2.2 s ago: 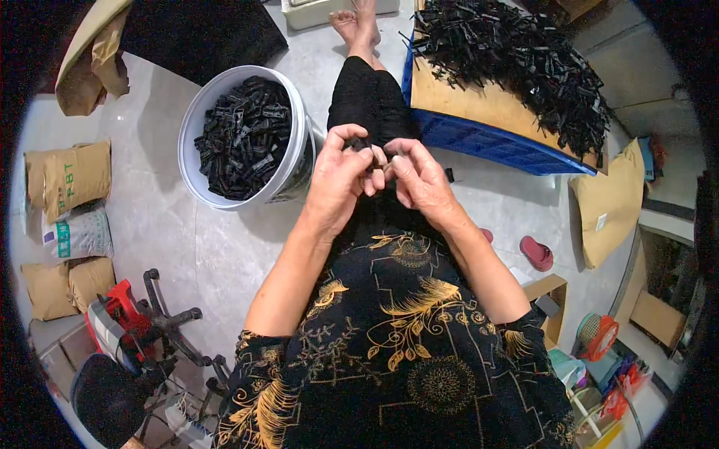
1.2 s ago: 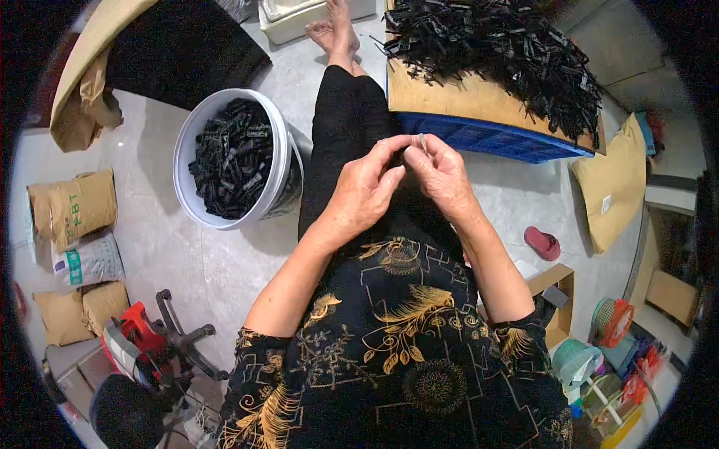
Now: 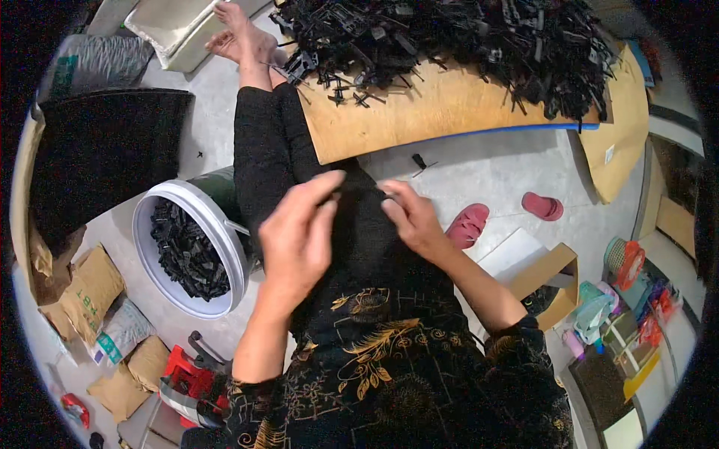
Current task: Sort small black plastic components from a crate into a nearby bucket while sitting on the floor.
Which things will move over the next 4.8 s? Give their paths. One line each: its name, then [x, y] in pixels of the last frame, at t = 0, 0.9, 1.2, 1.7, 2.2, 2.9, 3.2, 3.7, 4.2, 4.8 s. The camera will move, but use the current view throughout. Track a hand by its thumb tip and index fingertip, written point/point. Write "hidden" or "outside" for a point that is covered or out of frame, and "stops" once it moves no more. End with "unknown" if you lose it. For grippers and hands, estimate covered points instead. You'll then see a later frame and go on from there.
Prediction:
small black plastic part: [336, 194] [185, 272] hidden hidden hidden hidden hidden hidden hidden hidden
small black plastic part: [419, 162] [428, 164] [436, 172] [393, 237] [370, 227] [372, 194] [361, 179] [324, 178] [369, 222] [373, 167]
thin metal trimming blade: hidden hidden hidden hidden hidden hidden hidden [361, 195] [393, 188] hidden
left hand: [322, 203]/[326, 178] [190, 283]/[179, 270] [212, 267]/[180, 254] [403, 274]/[391, 212] [386, 242]/[373, 218] [377, 211]/[370, 185] [365, 195]/[358, 172] [316, 190]/[317, 152] [370, 238]/[383, 192] [374, 190]/[371, 152]
right hand: [390, 195]/[387, 181] [423, 173]/[432, 167] [428, 178]/[434, 186] [393, 249]/[396, 246] [399, 235]/[389, 229] [386, 205]/[386, 205] [373, 185]/[370, 182] [376, 185]/[371, 180] [376, 216]/[358, 197] [395, 175]/[373, 162]

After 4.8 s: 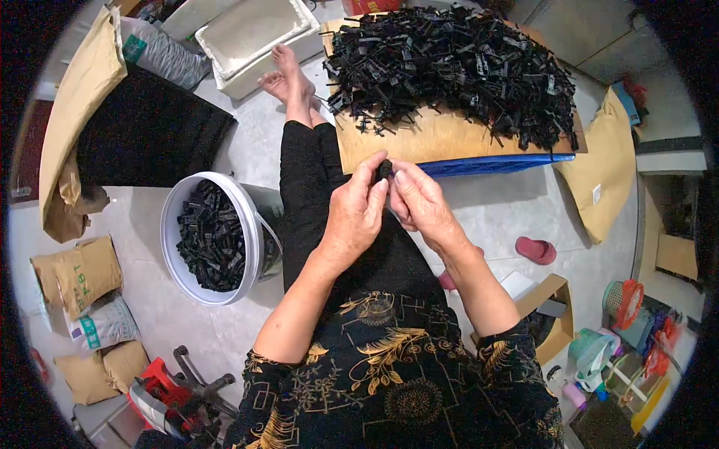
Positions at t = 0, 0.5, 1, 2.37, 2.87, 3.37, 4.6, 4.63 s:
small black plastic part: [384, 171] [388, 163] [367, 161] [377, 223] hidden hidden [350, 247] [351, 247]
small black plastic part: hidden hidden hidden [388, 168] [390, 172] [385, 175] [371, 197] [373, 197]
left hand: [384, 184]/[384, 157] [387, 172]/[390, 146] [371, 165]/[370, 149] [388, 179]/[385, 156] [397, 183]/[393, 158] [389, 178]/[390, 154] [364, 202]/[370, 172] [366, 202]/[372, 172]
right hand: [400, 171]/[384, 168] [395, 162]/[381, 159] [411, 108]/[420, 108] [404, 191]/[392, 192] [399, 177]/[391, 166] [395, 172]/[386, 157] [388, 189]/[383, 186] [388, 190]/[383, 188]

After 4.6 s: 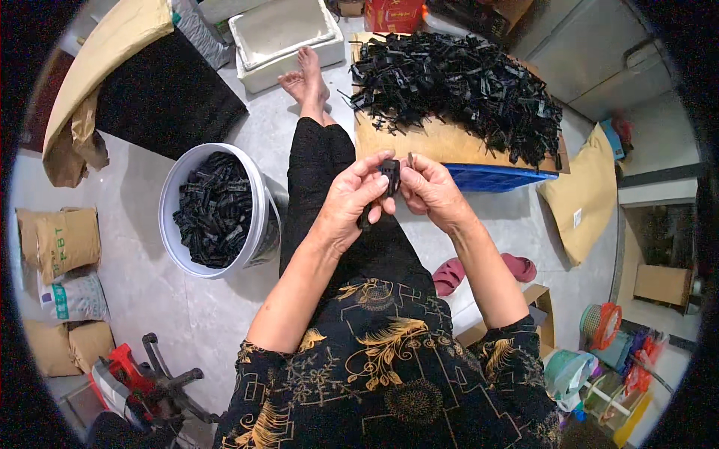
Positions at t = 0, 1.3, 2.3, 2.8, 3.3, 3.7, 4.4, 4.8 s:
small black plastic part: [390, 175] [370, 159] hidden hidden hidden hidden hidden hidden
small black plastic part: hidden hidden [468, 98] [460, 101] [378, 180] [378, 185] [380, 179] [382, 178]
thin metal trimming blade: [410, 159] hidden hidden hidden hidden [399, 174] hidden hidden
left hand: [386, 176]/[391, 156] [368, 162]/[364, 147] [291, 183]/[287, 163] [339, 211]/[338, 194] [395, 198]/[379, 165] [384, 199]/[382, 172] [381, 189]/[382, 168] [374, 187]/[381, 167]
right hand: [404, 170]/[399, 170] [395, 157]/[392, 160] [467, 101]/[464, 105] [454, 107]/[455, 117] [393, 178]/[395, 181] [380, 182]/[383, 174] [386, 181]/[377, 171] [381, 180]/[371, 178]

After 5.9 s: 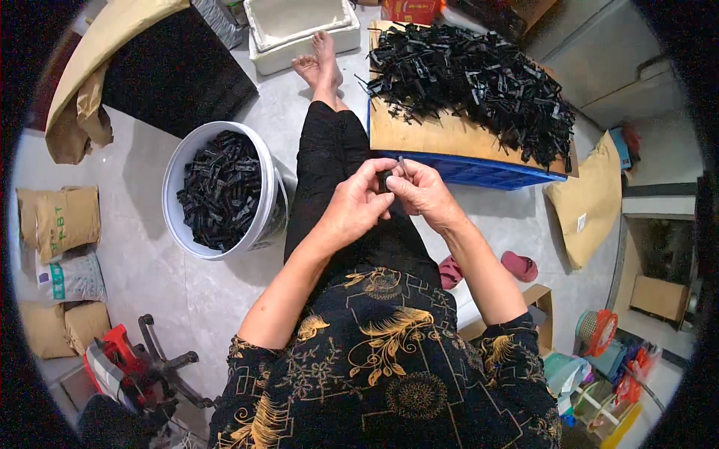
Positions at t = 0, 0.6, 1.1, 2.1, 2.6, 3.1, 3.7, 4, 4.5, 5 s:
small black plastic part: [384, 181] [390, 165] [390, 153] [383, 197] hidden hidden hidden hidden hidden hidden
small black plastic part: hidden hidden hidden [406, 153] [401, 167] [401, 166] [374, 153] [370, 167] [395, 178] [397, 168]
thin metal trimming blade: [402, 165] hidden hidden hidden hidden hidden hidden [387, 175] [413, 164] hidden
left hand: [391, 195]/[393, 167] [398, 174]/[397, 161] [398, 152]/[395, 151] [400, 151]/[406, 145] [404, 175]/[398, 157] [403, 174]/[405, 154] [377, 164]/[372, 143] [367, 166]/[366, 147] [398, 189]/[400, 164] [403, 180]/[401, 161]
right hand: [391, 177]/[392, 183] [399, 170]/[393, 174] [459, 123]/[450, 126] [410, 177]/[400, 180] [419, 180]/[407, 172] [408, 167]/[398, 158] [396, 168]/[390, 163] [396, 168]/[393, 166] [401, 172]/[401, 177] [408, 172]/[402, 178]

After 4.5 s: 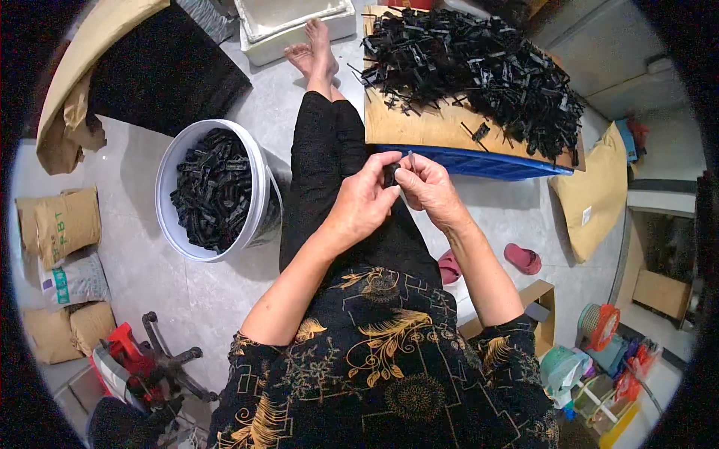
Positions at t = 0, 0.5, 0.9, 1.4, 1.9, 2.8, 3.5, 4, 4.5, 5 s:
small black plastic part: [391, 175] [394, 163] [374, 149] hidden hidden hidden hidden hidden hidden hidden
small black plastic part: [480, 132] [480, 132] [480, 132] [480, 133] [381, 170] [415, 171] [406, 156] [382, 160] [398, 176] [420, 176]
thin metal trimming blade: [410, 159] hidden hidden hidden [398, 183] hidden [409, 162] [418, 162] [428, 161] [437, 161]
left hand: [394, 186]/[396, 160] [400, 175]/[398, 156] [363, 155]/[362, 137] [210, 182]/[204, 158] [386, 180]/[382, 153] [417, 184]/[415, 166] [411, 166]/[406, 149] [379, 158]/[385, 143] [391, 174]/[404, 159] [419, 187]/[427, 164]
right hand: [397, 169]/[397, 173] [405, 167]/[399, 173] [404, 155]/[405, 153] [476, 148]/[483, 149] [397, 190]/[400, 188] [428, 181]/[423, 181] [420, 167]/[414, 168] [418, 169]/[414, 166] [414, 169]/[413, 169] [422, 173]/[414, 164]

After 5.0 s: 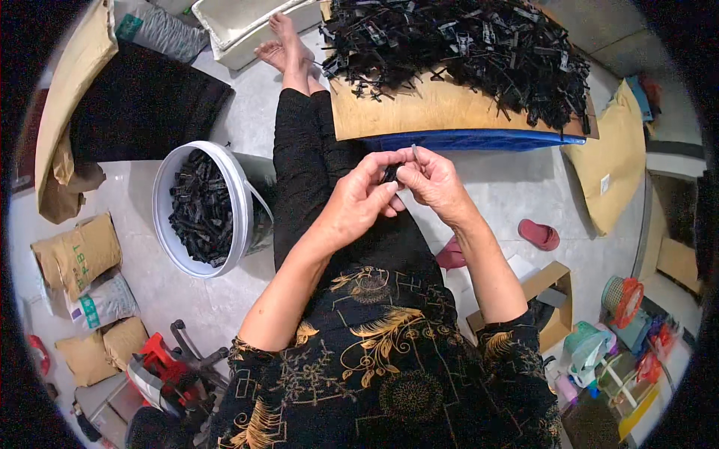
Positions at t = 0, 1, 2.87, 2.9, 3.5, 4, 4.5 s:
small black plastic part: [391, 174] [400, 151] [374, 208] [373, 211] [360, 232] [347, 253] hidden
small black plastic part: hidden hidden [453, 79] [452, 78] [414, 184] [379, 217] [375, 188]
thin metal trimming blade: [415, 150] hidden hidden hidden hidden hidden [384, 182]
left hand: [395, 184]/[403, 157] [397, 162]/[399, 139] [371, 183]/[377, 187] [371, 184]/[377, 189] [388, 177]/[397, 162] [372, 222]/[395, 214] [385, 199]/[385, 177]
right hand: [397, 168]/[390, 157] [408, 155]/[395, 145] [456, 88]/[462, 75] [457, 89]/[463, 76] [433, 185]/[423, 172] [406, 212]/[388, 206] [394, 185]/[393, 186]

